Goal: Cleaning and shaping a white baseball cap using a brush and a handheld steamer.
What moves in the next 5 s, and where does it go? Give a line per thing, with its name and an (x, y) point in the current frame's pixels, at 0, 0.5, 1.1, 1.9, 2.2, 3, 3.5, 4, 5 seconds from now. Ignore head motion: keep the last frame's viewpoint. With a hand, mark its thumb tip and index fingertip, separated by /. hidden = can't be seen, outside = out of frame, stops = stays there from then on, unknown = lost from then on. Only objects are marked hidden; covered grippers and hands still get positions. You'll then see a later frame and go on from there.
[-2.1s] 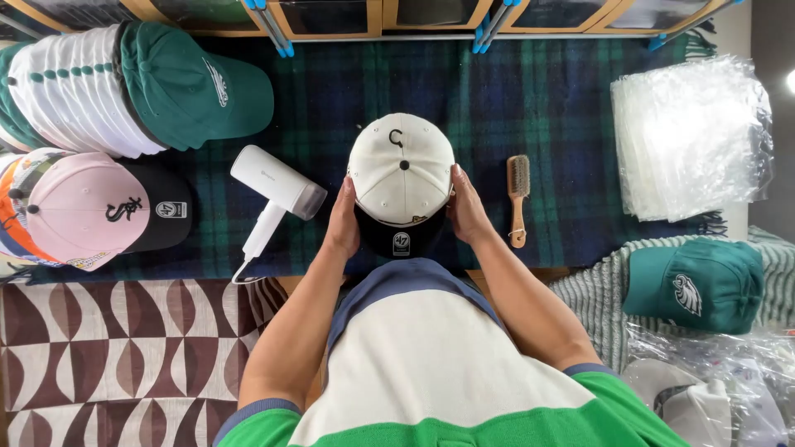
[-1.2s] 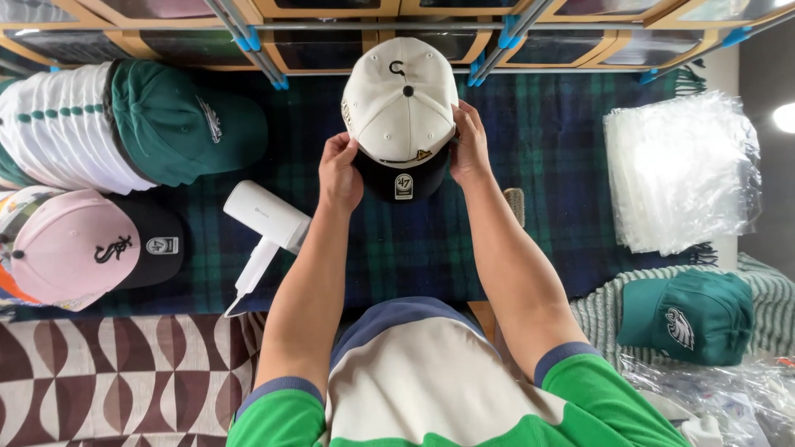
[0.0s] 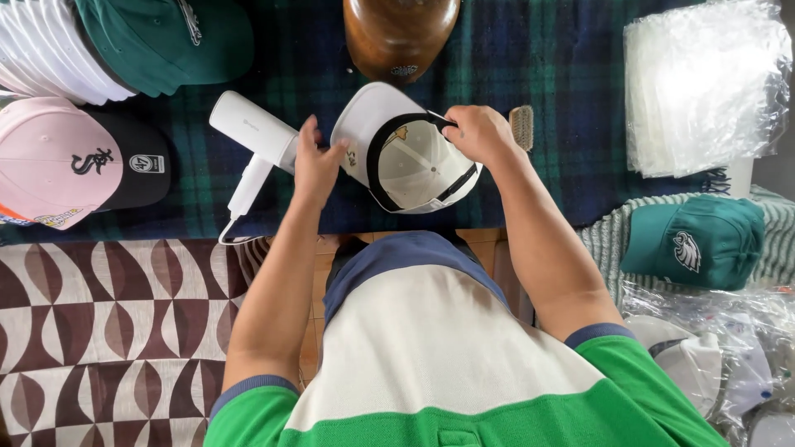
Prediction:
white baseball cap with black brim: (410, 154) (408, 148) (419, 149) (415, 155) (416, 159) (426, 151) (432, 154) (414, 152) (419, 157)
wooden brush: (522, 130) (525, 136) (412, 137) (417, 110) (411, 118) (371, 145) (362, 135) (400, 120) (423, 113)
left hand: (345, 140)/(311, 118) (348, 144)/(329, 131) (377, 181)/(370, 167) (382, 193)/(374, 181) (388, 198)/(380, 186) (392, 194)/(384, 182) (393, 198)/(378, 179) (389, 203)/(374, 179) (387, 190)/(376, 168)
right hand: (449, 130)/(454, 131) (507, 166)/(539, 149) (426, 161)/(432, 137) (422, 139)/(436, 137) (415, 149)/(432, 148) (399, 166)/(412, 159) (404, 158)/(409, 159) (412, 151)/(429, 155) (427, 147)/(447, 148)

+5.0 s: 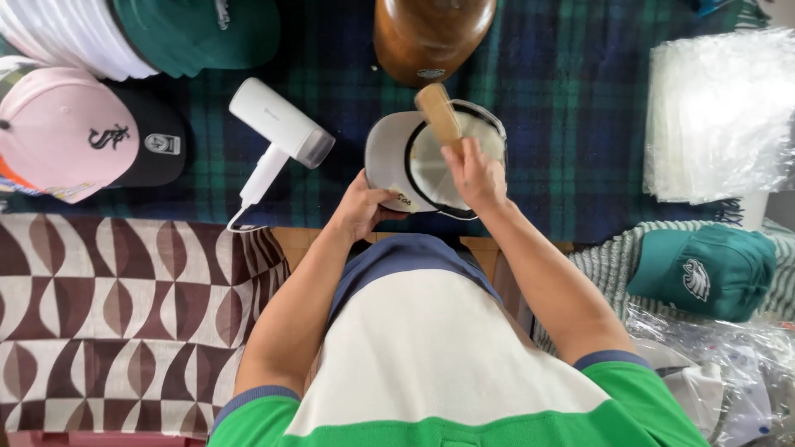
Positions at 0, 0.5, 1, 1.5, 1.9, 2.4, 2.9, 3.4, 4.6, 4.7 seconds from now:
white baseball cap with black brim: (432, 161) (435, 161) (437, 158) (433, 151) (434, 155) (430, 161) (428, 142) (437, 143) (384, 124) (385, 127)
wooden brush: (440, 117) (436, 106) (416, 117) (418, 146) (413, 117) (439, 105) (413, 141) (432, 171) (411, 195) (465, 153)
left hand: (398, 192)/(388, 169) (402, 194)/(394, 173) (399, 194)/(389, 172) (394, 192)/(383, 168) (400, 194)/(389, 174) (401, 199)/(389, 176) (392, 195)/(382, 182) (402, 147)/(383, 145) (362, 153)/(360, 146) (368, 158)/(366, 149)
right hand: (442, 152)/(461, 154) (434, 140)/(455, 146) (428, 146)/(445, 151) (426, 172)/(442, 169) (421, 153)/(439, 154) (441, 138)/(460, 144) (420, 171)/(437, 169) (447, 199)/(459, 182) (427, 217)/(436, 203) (463, 184)/(473, 182)

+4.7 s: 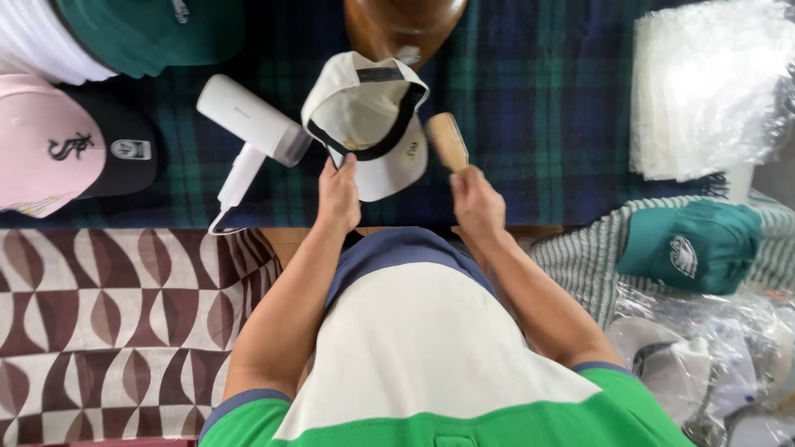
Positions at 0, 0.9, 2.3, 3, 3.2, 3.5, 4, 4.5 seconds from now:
white baseball cap with black brim: (366, 122) (404, 134) (408, 140) (399, 130) (408, 139) (406, 138) (401, 143) (398, 142)
wooden brush: (450, 145) (437, 130) (438, 134) (396, 154) (400, 151) (394, 149) (426, 132) (444, 148)
left hand: (350, 155)/(348, 146) (387, 180)/(378, 157) (372, 177)/(355, 148) (374, 174)/(355, 149) (376, 177)/(357, 149) (369, 176)/(350, 147) (357, 174)/(351, 144) (352, 163)/(350, 139)
right hand: (449, 177)/(460, 174) (444, 158)/(444, 144) (444, 161)/(452, 161) (415, 176)/(420, 169) (415, 172)/(421, 165) (406, 171)/(411, 163) (434, 161)/(438, 155) (453, 167)/(455, 162)

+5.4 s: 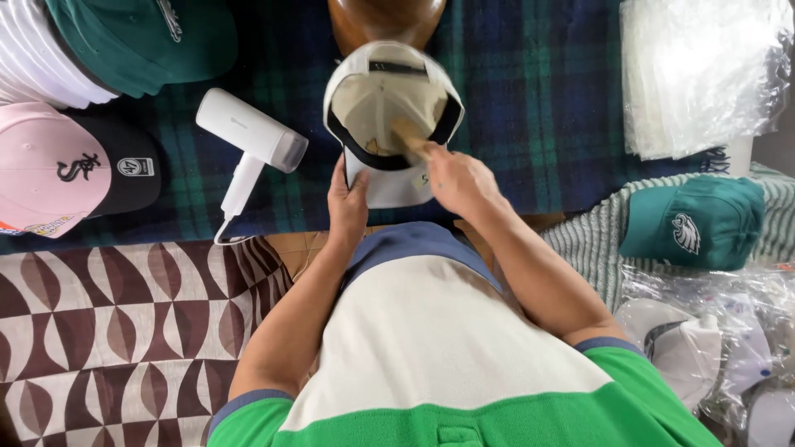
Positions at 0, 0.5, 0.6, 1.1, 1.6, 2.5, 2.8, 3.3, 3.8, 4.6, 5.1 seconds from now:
white baseball cap with black brim: (391, 122) (394, 121) (395, 135) (402, 139) (405, 124) (403, 126) (403, 134) (388, 124) (409, 127) (394, 100) (372, 94)
wooden brush: (412, 138) (403, 155) (435, 133) (397, 137) (416, 129) (414, 105) (440, 122) (425, 151) (393, 139) (467, 22) (402, 119)
left hand: (365, 174)/(349, 149) (359, 170)/(346, 146) (360, 173)/(347, 150) (362, 168)/(355, 143) (353, 152)/(349, 131) (357, 160)/(354, 151) (354, 150)/(352, 138) (348, 121)/(348, 106) (365, 125)/(363, 111) (361, 116)/(319, 61) (336, 103)/(334, 91)
right hand: (430, 166)/(426, 150) (430, 176)/(424, 163) (450, 159)/(447, 142) (424, 153)/(429, 145) (437, 166)/(438, 164) (429, 143)/(431, 128) (451, 150)/(452, 133) (445, 174)/(442, 161) (412, 174)/(412, 159) (432, 56)/(451, 54) (427, 154)/(429, 127)

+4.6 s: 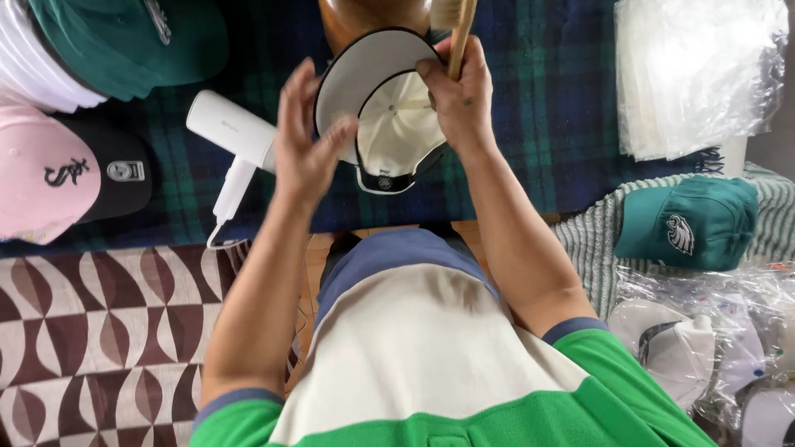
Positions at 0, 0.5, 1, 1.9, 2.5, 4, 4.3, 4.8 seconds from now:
white baseball cap with black brim: (385, 106) (363, 99) (373, 93) (376, 96) (384, 102) (389, 93) (385, 85) (399, 91)
wooden brush: (457, 27) (394, 124) (406, 141) (407, 114) (396, 130) (387, 138) (402, 114) (399, 126)
left hand: (351, 123)/(308, 68) (327, 109)/(325, 96) (327, 105)/(334, 99) (324, 113)/(326, 104) (319, 115)/(334, 115) (375, 42)/(377, 46) (374, 33)/(372, 23) (397, 34)/(393, 36)
right hand: (422, 62)/(442, 60) (419, 159)/(421, 132) (424, 168)/(423, 158) (419, 156)/(418, 143) (413, 169)/(409, 154) (430, 161)/(402, 143) (433, 147)/(425, 122) (454, 153)/(419, 136)

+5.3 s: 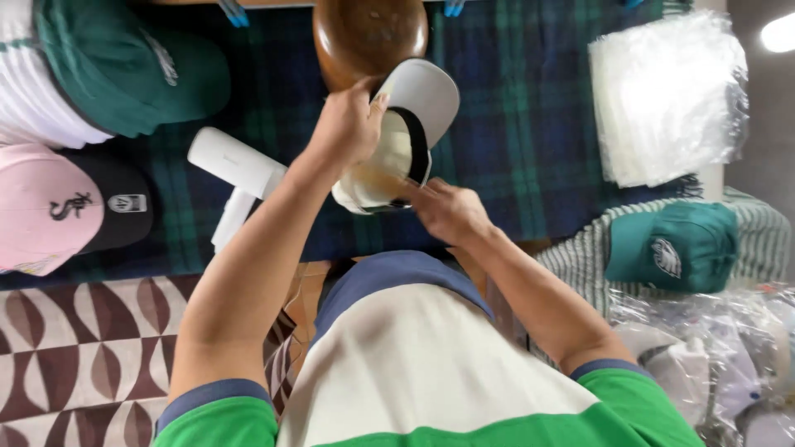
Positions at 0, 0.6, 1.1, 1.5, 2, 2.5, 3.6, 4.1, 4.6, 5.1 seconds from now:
white baseball cap with black brim: (397, 137) (393, 129) (388, 142) (387, 132) (394, 127) (382, 132) (365, 139) (357, 139) (367, 134) (369, 130)
wooden brush: (383, 183) (401, 145) (374, 208) (410, 147) (390, 157) (368, 211) (408, 145) (406, 158) (364, 152) (397, 130)
left hand: (387, 93)/(388, 77) (367, 93)/(368, 79) (365, 101)/(368, 87) (358, 98)/(358, 83) (387, 81)/(383, 72) (342, 101)/(343, 88) (331, 189)/(302, 163) (323, 181)/(301, 162) (326, 168)/(315, 154) (320, 160)/(312, 152)
right hand: (423, 204)/(400, 180) (427, 179)/(419, 164) (411, 219)/(397, 208) (436, 184)/(429, 162) (419, 179)/(405, 159) (405, 227)/(392, 209) (422, 177)/(421, 164) (422, 182)/(420, 172) (385, 185)/(383, 169) (410, 169)/(412, 148)

